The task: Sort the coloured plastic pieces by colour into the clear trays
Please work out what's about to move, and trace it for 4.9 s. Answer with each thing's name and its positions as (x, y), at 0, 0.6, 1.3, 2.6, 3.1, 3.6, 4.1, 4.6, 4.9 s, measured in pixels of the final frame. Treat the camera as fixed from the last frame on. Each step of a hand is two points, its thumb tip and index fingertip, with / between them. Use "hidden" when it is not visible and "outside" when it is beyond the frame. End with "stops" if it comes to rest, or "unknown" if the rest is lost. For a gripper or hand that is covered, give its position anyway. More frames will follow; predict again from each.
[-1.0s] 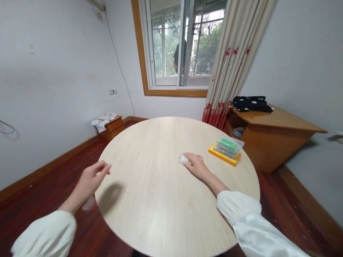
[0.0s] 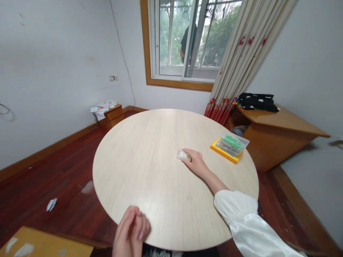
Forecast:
small clear plastic box with white label: (184, 155) (179, 155) (178, 151) (175, 147) (175, 147) (175, 147) (172, 150) (170, 150) (168, 149)
pale yellow plastic pieces: hidden (183, 156) (181, 151) (178, 148) (178, 148) (178, 148) hidden hidden hidden
left hand: (131, 209)/(138, 220) (182, 157)/(181, 147) (175, 153)/(176, 144) unknown
right hand: (183, 159)/(182, 151) (182, 159)/(182, 147) (195, 155)/(191, 148) unknown

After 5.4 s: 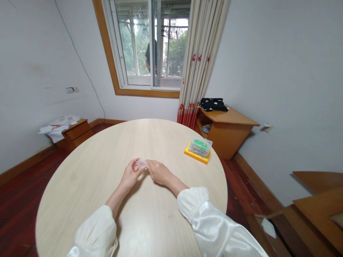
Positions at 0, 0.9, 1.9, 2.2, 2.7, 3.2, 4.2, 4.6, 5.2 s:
small clear plastic box with white label: (142, 165) (147, 167) (147, 164) (145, 162) (147, 161) (147, 163) (145, 158) (169, 148) (169, 149)
pale yellow plastic pieces: hidden (148, 171) (147, 166) (144, 165) (143, 168) stops
left hand: (145, 167)/(140, 160) (145, 169)/(143, 158) (142, 166)/(140, 158) (137, 166)/(140, 159) (135, 167)/(140, 160) (143, 169)/(141, 155) (140, 166)/(140, 160) (139, 165)/(137, 156) (138, 164)/(136, 156)
right hand: (147, 167)/(143, 164) (152, 157)/(150, 158) (154, 157)/(152, 156) (156, 162)/(149, 159) (158, 162)/(149, 158) (154, 155)/(152, 152) (151, 162)/(149, 161) (171, 153)/(171, 153) (196, 146)/(201, 129)

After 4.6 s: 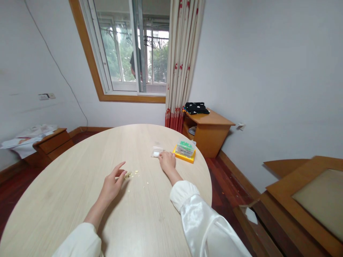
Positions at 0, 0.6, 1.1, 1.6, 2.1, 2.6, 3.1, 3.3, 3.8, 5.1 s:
clear plastic box for green pieces: (186, 145) (185, 144) (168, 144) (129, 172) (135, 176) (135, 176) (131, 174) (130, 172) (131, 170) (130, 166)
green plastic pieces: (186, 145) (184, 144) (166, 144) (130, 173) (132, 176) (132, 176) (127, 172) (127, 169) (127, 172) (121, 180)
left hand: (126, 171)/(125, 163) (125, 170)/(123, 163) (125, 169)/(122, 162) (128, 172)/(127, 166) (130, 176)/(128, 166) (127, 179)/(127, 166) (127, 181)/(125, 162) (127, 178)/(122, 159) (126, 174)/(122, 160) (122, 171)/(122, 167)
right hand: (160, 156)/(160, 157) (182, 147)/(185, 131) (162, 151)/(162, 140) (129, 175)/(126, 168) (139, 161)/(135, 167) (145, 156)/(143, 162) (141, 161)/(141, 162) (140, 163)/(140, 162) (140, 166)/(140, 164) (141, 166)/(139, 160)

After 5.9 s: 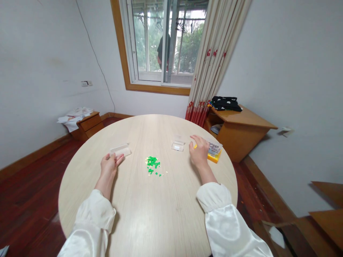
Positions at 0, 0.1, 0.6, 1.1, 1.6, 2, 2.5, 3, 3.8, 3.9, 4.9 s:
clear plastic box for brown pieces: (212, 148) (209, 146) (208, 146) (208, 145) (197, 143) (184, 146) (170, 152) (152, 158) (153, 158) (154, 159) (153, 153)
brown plastic pieces: (213, 148) (212, 147) (206, 146) (207, 145) (195, 142) (184, 146) (169, 152) (164, 155) (154, 160) (155, 160) (153, 154)
right hand: (192, 144)/(189, 138) (200, 144)/(203, 136) (204, 147)/(211, 142) (203, 145)/(211, 140) (192, 144)/(198, 137) (181, 147)/(186, 140) (166, 155)/(168, 147) (157, 160)/(152, 157) (161, 152)/(156, 154) (162, 152)/(157, 152) (167, 151)/(161, 149)

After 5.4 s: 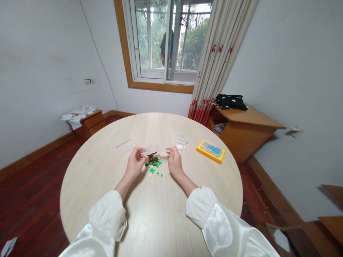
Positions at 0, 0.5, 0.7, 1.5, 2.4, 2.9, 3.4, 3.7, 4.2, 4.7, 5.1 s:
clear plastic box for brown pieces: (153, 151) (156, 151) (155, 148) (131, 145) (106, 152) stops
clear plastic box for blue pieces: (212, 148) (212, 148) (212, 148) (212, 148) (211, 148) (209, 148) (182, 143) (163, 152) (152, 156) stops
blue plastic pieces: (213, 149) (213, 149) (213, 149) (213, 149) (209, 147) (210, 148) (184, 144) (164, 153) (153, 156) (151, 159) (153, 161)
left hand: (147, 158)/(144, 151) (147, 159)/(147, 152) (148, 157)/(145, 151) (130, 148)/(121, 146) (103, 160)/(93, 156) unknown
right hand: (171, 148)/(166, 150) (173, 148)/(168, 150) (172, 148)/(168, 147) (179, 146)/(176, 141) (209, 151)/(211, 146) (205, 147)/(215, 144) (181, 144)/(185, 139) (163, 153)/(164, 146) (155, 160)/(152, 152) (155, 160)/(151, 155) (158, 158)/(152, 154)

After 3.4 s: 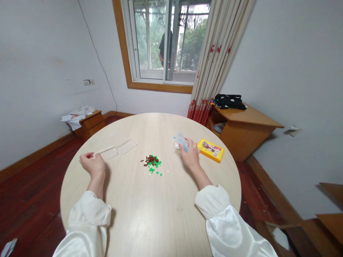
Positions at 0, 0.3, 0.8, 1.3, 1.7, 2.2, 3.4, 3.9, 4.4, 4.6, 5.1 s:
clear plastic box for blue pieces: (181, 142) (162, 151) (152, 155) (150, 157) (152, 158) (153, 155) (154, 154) (154, 157) (150, 148) (147, 144) (151, 147)
blue plastic pieces: (183, 143) (164, 152) (152, 155) (151, 159) (153, 160) (154, 156) (152, 160) stops
left hand: (100, 154)/(95, 153) (143, 152)/(141, 149) (154, 157)/(152, 154) (154, 158)/(152, 154) (152, 157)/(154, 153) (153, 157)/(152, 146) (145, 159)/(147, 152) (142, 162)/(147, 156) (144, 153)/(140, 150) (142, 152)/(136, 151) (147, 155)/(143, 155)
right hand: (181, 144)/(184, 139) (163, 152)/(164, 146) (154, 160)/(151, 152) (155, 159)/(150, 155) (157, 158)/(151, 154) (161, 156)/(156, 149) (169, 161)/(160, 154) (165, 160)/(160, 159) (165, 153)/(164, 147) (166, 151)/(168, 145) (157, 157)/(155, 156)

